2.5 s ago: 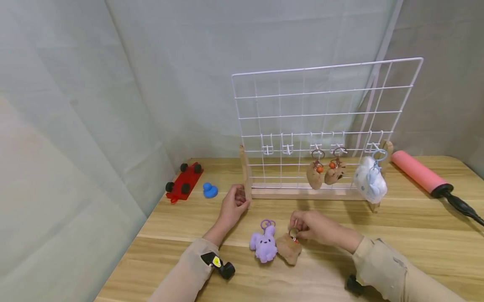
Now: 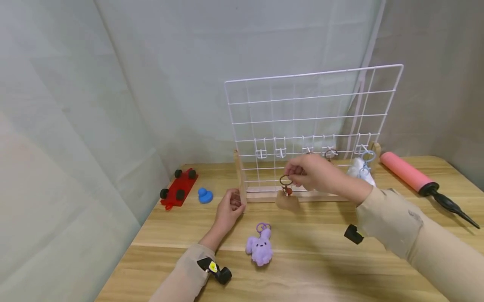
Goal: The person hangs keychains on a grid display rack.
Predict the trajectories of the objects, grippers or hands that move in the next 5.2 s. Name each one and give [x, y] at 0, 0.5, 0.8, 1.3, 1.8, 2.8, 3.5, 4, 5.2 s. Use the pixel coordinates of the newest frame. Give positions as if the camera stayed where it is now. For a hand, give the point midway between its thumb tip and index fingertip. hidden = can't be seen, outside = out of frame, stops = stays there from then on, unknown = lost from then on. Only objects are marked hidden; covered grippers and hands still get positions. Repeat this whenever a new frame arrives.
brown plush keychain: [287, 200] [287, 188] [285, 182] [285, 179] stops
right hand: [281, 178] [280, 164] [279, 158] [278, 156] [278, 155] [280, 155] [278, 178] [272, 195] [254, 222]

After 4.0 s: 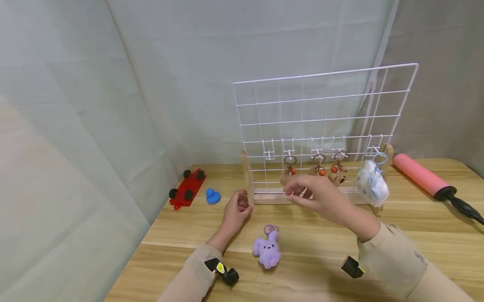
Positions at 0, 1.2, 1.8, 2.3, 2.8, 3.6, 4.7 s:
purple bunny plush keychain: [268, 251] [268, 251] [268, 252] [267, 253] [267, 252] [267, 251] [277, 234]
right hand: [279, 197] [261, 223] [260, 230] [262, 232] [263, 231] [268, 227] [267, 213]

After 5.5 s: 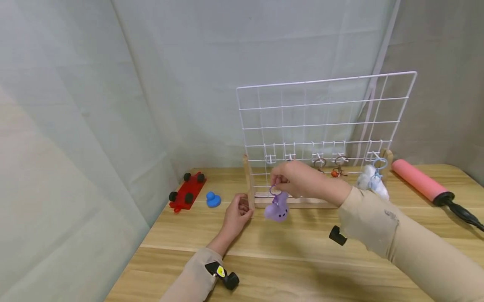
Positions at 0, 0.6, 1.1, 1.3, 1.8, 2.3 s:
purple bunny plush keychain: [278, 210] [273, 189] [275, 182] stops
right hand: [266, 190] [260, 168] [263, 159] stops

